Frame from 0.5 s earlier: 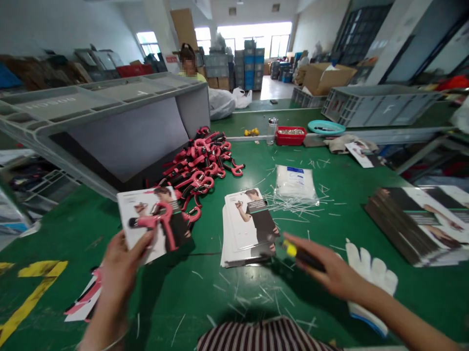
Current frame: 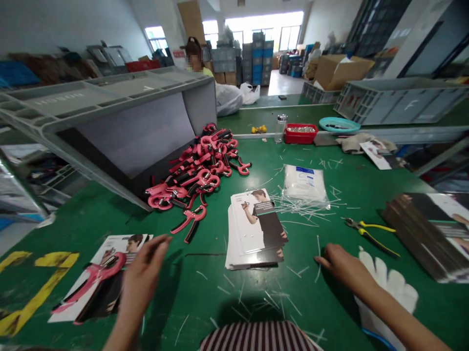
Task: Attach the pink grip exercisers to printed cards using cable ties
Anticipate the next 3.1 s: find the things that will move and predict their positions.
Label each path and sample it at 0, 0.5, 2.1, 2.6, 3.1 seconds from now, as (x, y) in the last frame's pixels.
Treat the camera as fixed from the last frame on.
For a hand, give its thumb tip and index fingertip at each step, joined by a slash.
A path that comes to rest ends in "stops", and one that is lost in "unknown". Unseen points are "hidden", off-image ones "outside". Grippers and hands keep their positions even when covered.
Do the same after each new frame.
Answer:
printed backing card: (256, 224) (237, 222) (208, 225) (207, 220) (206, 213)
white cable tie: (319, 258) (320, 230) (230, 207) (239, 207) (238, 211)
left hand: (189, 239)/(189, 235) (222, 224)/(222, 218) (222, 233)/(221, 228) unknown
right hand: (323, 252)/(329, 255) (317, 236)/(318, 235) (234, 204)/(232, 203) (238, 206)/(236, 204) (236, 209)/(232, 208)

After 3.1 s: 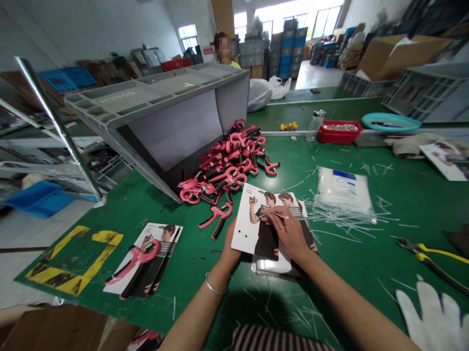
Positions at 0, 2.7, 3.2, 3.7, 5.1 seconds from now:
printed backing card: (256, 221) (264, 226) (260, 232) (271, 242) (277, 226)
white cable tie: (270, 215) (263, 216) (257, 222) (266, 219) (276, 209)
white cable tie: hidden hidden hidden (336, 223) (346, 241)
left hand: (256, 222)/(252, 215) (259, 228)/(262, 226) (249, 220)/(247, 212) (267, 231)/(263, 220) (257, 231)/(256, 228)
right hand: (271, 214)/(266, 212) (272, 220)/(264, 218) (263, 230)/(259, 229) (332, 233)/(329, 230) (342, 233)/(341, 234)

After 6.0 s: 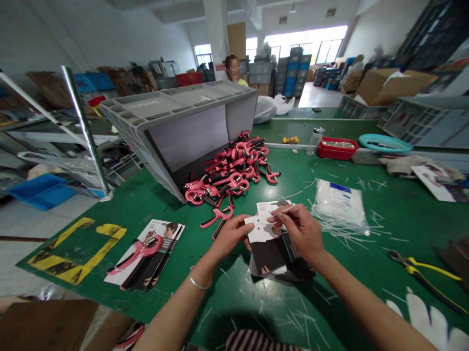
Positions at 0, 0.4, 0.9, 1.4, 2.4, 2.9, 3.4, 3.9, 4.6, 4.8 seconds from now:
printed backing card: (273, 238) (268, 232) (266, 228) (267, 231) (268, 236) (277, 225) (286, 237) stops
pink and black grip exerciser: (220, 217) (220, 217) (220, 217) (220, 217) (220, 217) (220, 217) (221, 216) (279, 219) (277, 239) (276, 240)
white cable tie: (277, 214) (261, 212) (254, 213) (254, 215) (249, 218) (268, 245) (270, 254) hidden hidden hidden
left hand: (255, 225)/(259, 221) (253, 218)/(257, 215) (245, 230)/(245, 230) (251, 231)/(254, 229) (244, 220)/(244, 217) (260, 238)/(254, 234) (219, 224)/(218, 226) (275, 230)/(274, 231) (273, 222)/(276, 220) (283, 225)/(284, 222)
right hand: (280, 215)/(281, 215) (261, 214)/(260, 214) (256, 214)/(255, 215) (255, 216)/(254, 217) (252, 225)/(253, 225) (292, 213)/(286, 213) (301, 222)/(298, 221) (287, 231)/(296, 234) (288, 250)/(284, 246) (283, 244)/(280, 248)

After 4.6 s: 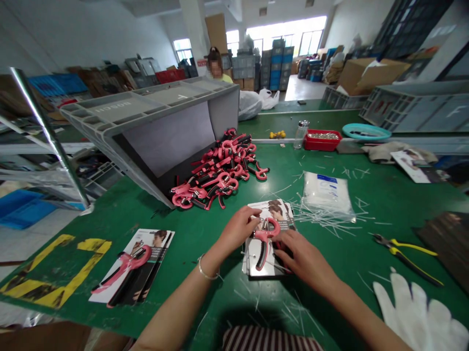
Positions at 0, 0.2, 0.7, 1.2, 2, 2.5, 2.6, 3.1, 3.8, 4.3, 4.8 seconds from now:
white cable tie: hidden hidden hidden hidden hidden (263, 257) (261, 255) (262, 254) (267, 241) stops
left hand: (261, 221)/(264, 219) (271, 223)/(272, 220) (269, 228)/(270, 229) (271, 229)/(272, 229) (278, 256)/(279, 259) (258, 256)/(255, 256) (253, 255)/(256, 254) (263, 252)/(265, 251) (264, 243)/(264, 241) (266, 246)/(266, 241) (262, 247)/(264, 246)
right hand: (277, 248)/(273, 244) (272, 242)/(270, 247) (273, 236)/(272, 241) (272, 239)/(275, 247) (275, 232)/(272, 228) (271, 259)/(270, 261) (271, 255)/(269, 259) (274, 254)/(276, 258) (273, 242)/(272, 246) (268, 244)/(270, 248) (273, 248)/(273, 250)

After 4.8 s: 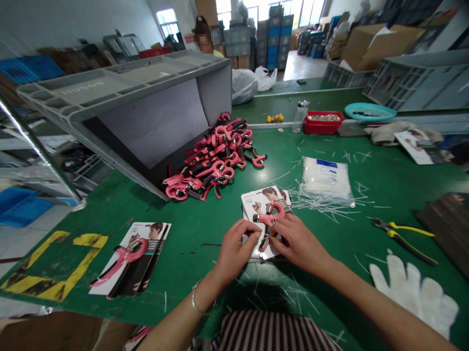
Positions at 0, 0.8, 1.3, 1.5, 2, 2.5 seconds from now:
yellow-handled cutting pliers: (392, 230) (397, 231) (373, 219) (363, 214) (297, 226) (286, 264)
printed backing card: (267, 223) (257, 219) (266, 220) (274, 221) (272, 222) (252, 208)
pink and black grip exerciser: (268, 221) (254, 218) (266, 218) (273, 218) (272, 218) (255, 205)
left hand: (259, 235)/(261, 235) (241, 227)/(237, 223) (253, 220)/(253, 219) (264, 220)/(262, 216) (265, 221)/(261, 217) (248, 213)/(244, 211)
right hand: (270, 237)/(270, 238) (359, 236)/(360, 218) unknown

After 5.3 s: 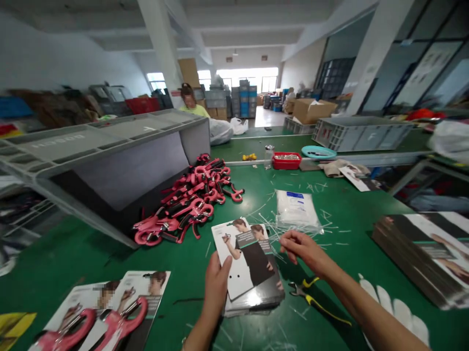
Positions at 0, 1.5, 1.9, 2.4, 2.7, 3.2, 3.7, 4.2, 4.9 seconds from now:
printed backing card: (243, 257) hidden (219, 275) (222, 270) (220, 270) (218, 269) (240, 262) (239, 259) (241, 258)
white cable tie: (277, 240) (218, 260) (220, 258) (220, 260) (217, 261) (227, 246) hidden hidden hidden
white cable tie: hidden hidden hidden hidden hidden hidden (289, 235) (296, 230) (295, 245)
right hand: (281, 238)/(282, 244) (219, 260)/(218, 262) (221, 258)/(221, 259) (227, 258)/(220, 260) (221, 267)/(216, 263) (240, 250)/(237, 249) (292, 239)/(294, 241) (299, 232)/(296, 229) (301, 246)/(302, 249)

